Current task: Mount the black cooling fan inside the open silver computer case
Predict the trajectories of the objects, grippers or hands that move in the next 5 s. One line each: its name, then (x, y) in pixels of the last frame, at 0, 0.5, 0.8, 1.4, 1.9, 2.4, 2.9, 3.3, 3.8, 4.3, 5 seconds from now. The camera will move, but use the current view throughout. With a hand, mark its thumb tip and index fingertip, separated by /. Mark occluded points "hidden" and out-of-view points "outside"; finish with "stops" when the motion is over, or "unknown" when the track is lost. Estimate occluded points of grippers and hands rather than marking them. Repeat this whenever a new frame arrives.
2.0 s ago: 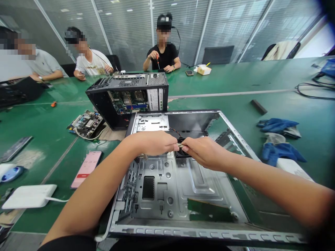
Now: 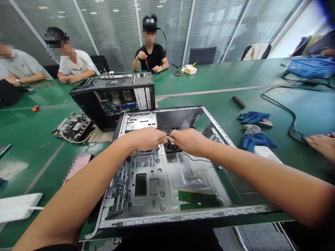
right hand: (172, 139)/(174, 141) (172, 139)/(173, 141) (171, 139)/(172, 141) (171, 139)/(172, 141) (171, 138)/(173, 141) (171, 139)/(173, 141) (170, 139)/(172, 141) (170, 140)/(172, 143) (170, 142)/(174, 147) (170, 146)/(169, 144) (169, 142)/(173, 146)

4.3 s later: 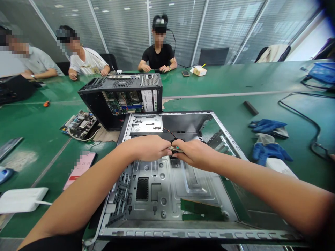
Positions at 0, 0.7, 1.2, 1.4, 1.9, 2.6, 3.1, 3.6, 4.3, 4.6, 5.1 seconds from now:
right hand: (176, 154)/(175, 150) (176, 150)/(179, 154) (183, 146)/(179, 148) (183, 146)/(175, 143) (183, 144)/(180, 146) (180, 147)/(180, 152) (176, 150)/(181, 153) (176, 150)/(178, 154) (176, 150)/(176, 151) stops

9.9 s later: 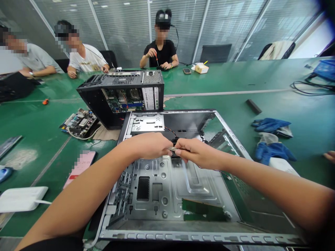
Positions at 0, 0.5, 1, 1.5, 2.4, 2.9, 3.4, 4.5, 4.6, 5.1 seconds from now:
left hand: (171, 153)/(163, 155) (172, 152)/(162, 155) (172, 153)/(163, 156) (167, 153)/(159, 156) (167, 155)/(161, 158) (167, 155)/(158, 160) (163, 155)/(157, 159) (166, 152)/(156, 157) stops
right hand: (176, 152)/(181, 155) (175, 152)/(178, 154) (176, 151)/(181, 157) (177, 151)/(183, 155) (178, 150)/(180, 154) (177, 155)/(177, 154) (174, 155)/(177, 166) (180, 146)/(176, 150) (179, 147)/(176, 150) (178, 147)/(181, 153)

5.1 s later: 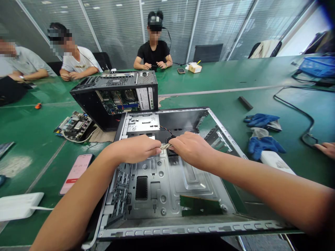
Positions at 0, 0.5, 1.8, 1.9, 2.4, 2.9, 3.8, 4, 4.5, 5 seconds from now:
right hand: (172, 145)/(176, 151) (177, 144)/(176, 150) (170, 150)/(174, 155) (169, 150)/(175, 157) (173, 150)/(172, 150) (175, 143)/(170, 144) (171, 149)/(174, 152) (170, 152)/(175, 152) (170, 149)/(175, 154) (170, 149)/(175, 153)

